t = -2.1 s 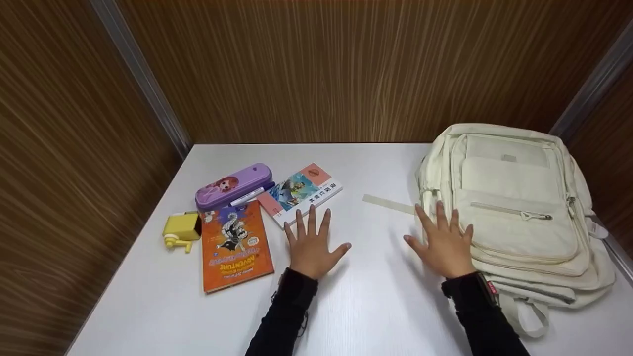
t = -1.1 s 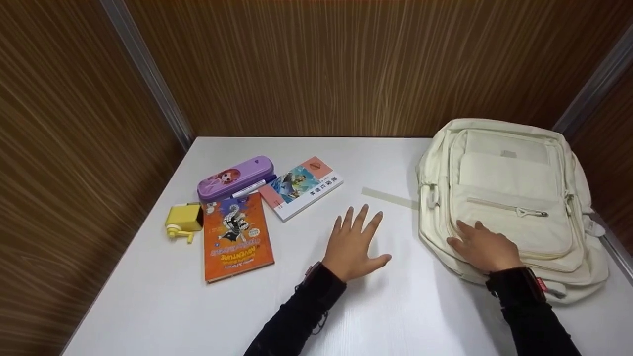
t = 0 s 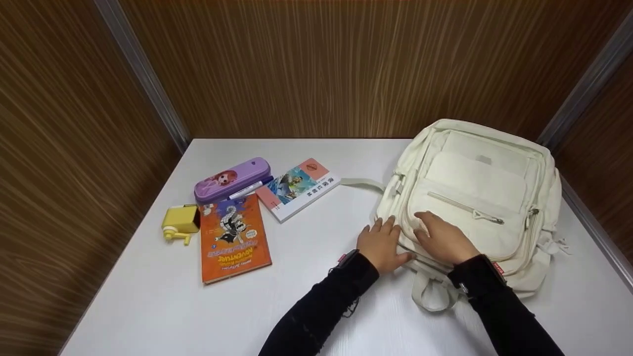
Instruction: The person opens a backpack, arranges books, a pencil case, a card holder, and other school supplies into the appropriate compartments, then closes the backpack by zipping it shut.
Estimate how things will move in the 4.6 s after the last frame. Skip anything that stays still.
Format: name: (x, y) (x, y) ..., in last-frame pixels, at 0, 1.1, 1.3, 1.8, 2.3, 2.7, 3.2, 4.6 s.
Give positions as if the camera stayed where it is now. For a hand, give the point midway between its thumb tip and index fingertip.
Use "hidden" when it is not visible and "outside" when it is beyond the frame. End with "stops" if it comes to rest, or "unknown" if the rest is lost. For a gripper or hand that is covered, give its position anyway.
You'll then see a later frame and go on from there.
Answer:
cream backpack: (469, 206) (440, 208) (440, 207) (435, 208) (429, 208) (420, 209) (415, 208) (416, 205)
left hand: (412, 237) (370, 224) (372, 223) (434, 272) (411, 269) (385, 267) (365, 261) (367, 255)
right hand: (422, 219) (454, 219) (450, 221) (445, 224) (442, 224) (461, 212) (471, 216) (474, 280)

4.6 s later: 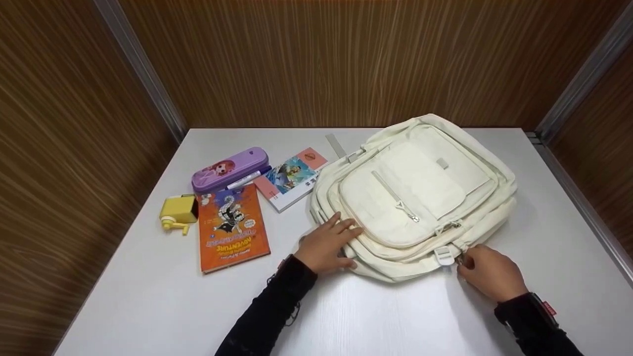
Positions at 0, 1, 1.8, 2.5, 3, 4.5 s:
left hand: (364, 245) (361, 245) (366, 246) (363, 244) (356, 233) (395, 255)
right hand: (469, 269) (473, 276) (423, 289) (424, 285) (446, 282) (432, 269)

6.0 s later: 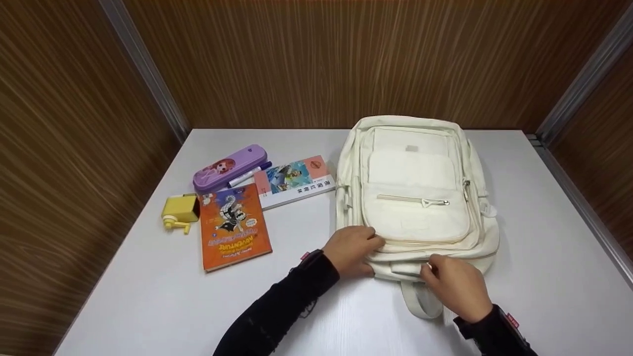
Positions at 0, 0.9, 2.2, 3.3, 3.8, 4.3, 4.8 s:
cream backpack: (414, 196) (420, 198) (416, 194) (413, 189) (413, 189) (407, 181) (409, 171)
left hand: (380, 257) (399, 261) (381, 245) (378, 234) (367, 207) (368, 200) (371, 193)
right hand: (436, 269) (413, 273) (423, 259) (404, 267) (413, 270) (433, 250) (443, 244)

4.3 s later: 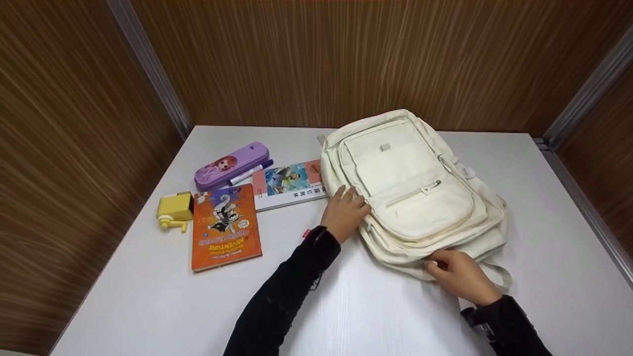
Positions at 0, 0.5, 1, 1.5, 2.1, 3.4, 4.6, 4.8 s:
left hand: (366, 208) (370, 201) (376, 203) (367, 198) (370, 198) (405, 235) (356, 218) (353, 218)
right hand: (432, 265) (443, 260) (406, 267) (396, 259) (376, 239) (468, 198) (443, 237) (434, 247)

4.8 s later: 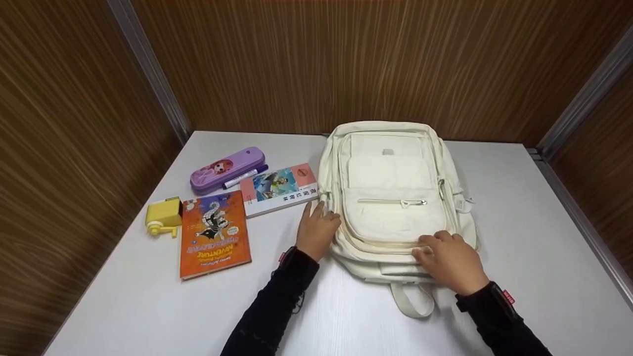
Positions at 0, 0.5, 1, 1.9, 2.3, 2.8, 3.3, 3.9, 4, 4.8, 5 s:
pink and white illustrated book: (281, 189) (281, 189) (279, 189) (278, 193) (281, 200) (289, 208) (288, 210) (283, 207) (280, 206) (286, 236) (326, 228)
left hand: (341, 219) (338, 224) (291, 200) (282, 206) (287, 215) (283, 213) (281, 211) (263, 199) (260, 200) (261, 215) (299, 214)
right hand: (420, 245) (400, 257) (400, 252) (397, 243) (401, 232) (405, 216) (399, 205) (398, 191) (399, 187) (399, 174) (396, 176)

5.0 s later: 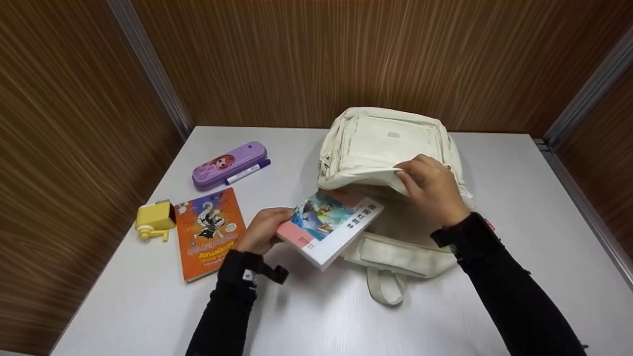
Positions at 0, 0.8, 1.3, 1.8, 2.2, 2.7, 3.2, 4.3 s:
pink and white illustrated book: (329, 224) (367, 200) hidden hidden hidden hidden hidden hidden
left hand: (302, 211) (364, 187) unknown
right hand: (402, 171) (402, 184) (404, 188) (405, 186) (404, 191) (403, 194) stops

